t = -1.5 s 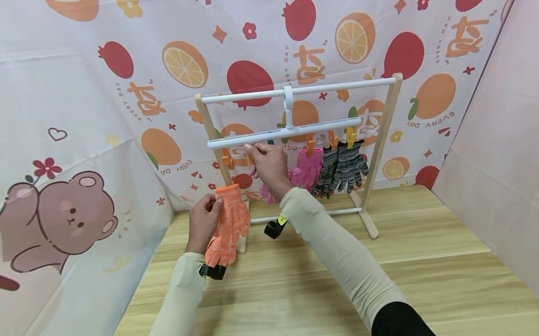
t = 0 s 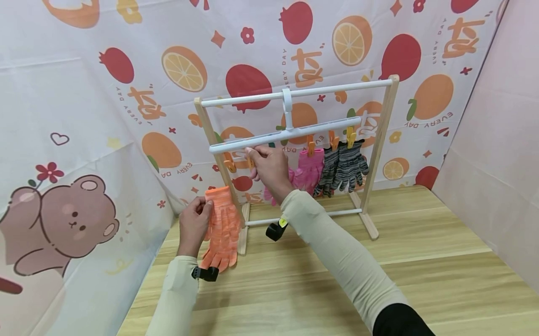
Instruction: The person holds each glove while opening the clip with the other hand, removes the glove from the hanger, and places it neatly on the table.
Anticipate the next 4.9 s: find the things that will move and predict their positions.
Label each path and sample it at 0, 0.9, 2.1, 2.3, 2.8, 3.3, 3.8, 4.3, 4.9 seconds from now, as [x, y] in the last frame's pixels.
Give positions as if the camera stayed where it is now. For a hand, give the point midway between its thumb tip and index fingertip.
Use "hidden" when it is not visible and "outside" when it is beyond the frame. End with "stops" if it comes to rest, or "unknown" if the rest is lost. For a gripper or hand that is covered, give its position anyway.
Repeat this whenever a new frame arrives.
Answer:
orange knit glove: [222, 215] [218, 217] [210, 219] [208, 221] [202, 226] [199, 229] [197, 234] stops
left hand: [196, 201] [188, 200] [181, 202] [179, 202] [174, 206] [171, 210] [169, 215] [170, 218] [173, 219]

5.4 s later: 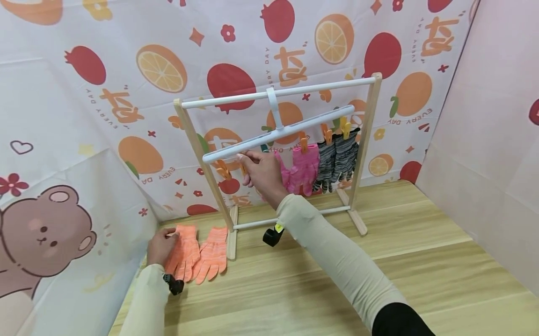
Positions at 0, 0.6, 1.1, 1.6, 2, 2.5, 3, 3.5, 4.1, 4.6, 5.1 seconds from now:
pink knit glove: [283, 173] [283, 173] [283, 173] [283, 173] [283, 173] [259, 181] [261, 181] [262, 182] [255, 190] [252, 196] [249, 199]
teal clip: [264, 147] [264, 147] [264, 147] [264, 147] [264, 147] [260, 147] [254, 147] [255, 155] [251, 155] stops
left hand: [160, 233] [161, 238] [170, 227] [207, 201] [233, 174] [237, 165] [237, 166] [237, 169] [231, 178] [228, 183] [226, 187]
right hand: [221, 154] [220, 152] [221, 153] [228, 153] [244, 149] [242, 147] [235, 147] [240, 145] stops

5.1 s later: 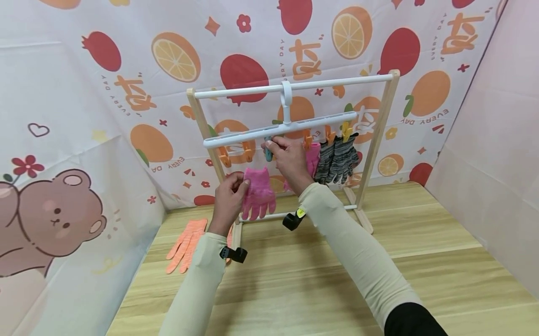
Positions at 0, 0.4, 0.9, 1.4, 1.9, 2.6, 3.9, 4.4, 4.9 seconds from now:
pink knit glove: [259, 193] [257, 197] [255, 201] [253, 205] [251, 207] [247, 211] [241, 225] [240, 232] [238, 235]
left hand: [235, 180] [233, 182] [231, 186] [231, 188] [228, 191] [223, 195] [216, 207] [214, 212] [212, 215]

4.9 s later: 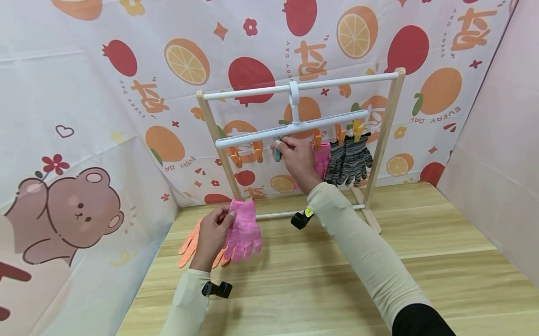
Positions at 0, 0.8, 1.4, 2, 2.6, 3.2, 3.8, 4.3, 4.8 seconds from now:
pink knit glove: [243, 230] [242, 237] [241, 244] [241, 250] [240, 256] [236, 265] [234, 272] [233, 278] [229, 286]
left hand: [221, 212] [219, 217] [218, 222] [217, 229] [215, 234] [215, 241] [213, 248] [211, 253] [210, 258]

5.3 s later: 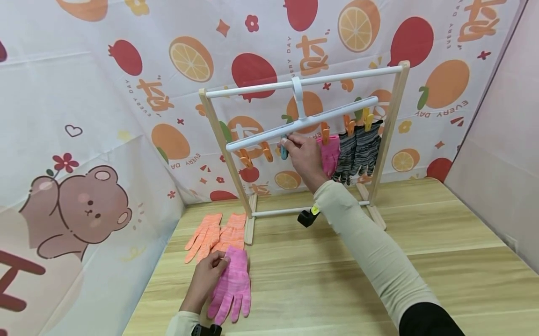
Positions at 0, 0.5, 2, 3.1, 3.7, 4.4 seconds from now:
pink knit glove: [232, 285] [230, 294] [212, 282] stops
pink knit glove: [330, 155] [330, 155] [330, 155] [330, 155] [330, 155] [307, 165]
white clip hanger: [302, 123] [301, 123] [304, 122] [294, 122] [294, 122] [290, 122]
teal clip: [284, 148] [284, 148] [284, 143] [277, 139] stops
left hand: [215, 260] [213, 267] [198, 251] [269, 185] [289, 159] [288, 149]
right hand: [268, 138] [268, 138] [266, 138] [274, 135] [306, 130] [297, 130]

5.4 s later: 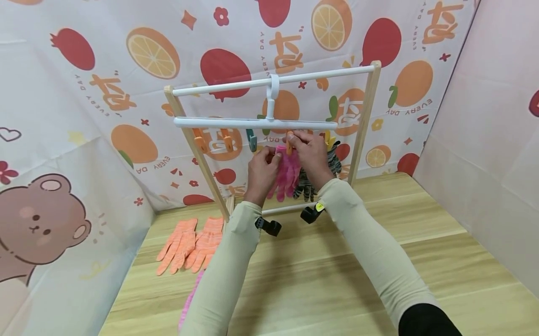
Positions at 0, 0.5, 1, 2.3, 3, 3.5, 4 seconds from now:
pink knit glove: [287, 172] [286, 175] [283, 179] [270, 190] [261, 197] [256, 200] [248, 204]
left hand: [266, 153] [266, 157] [263, 159] [253, 167] [242, 172] [237, 174] [229, 179]

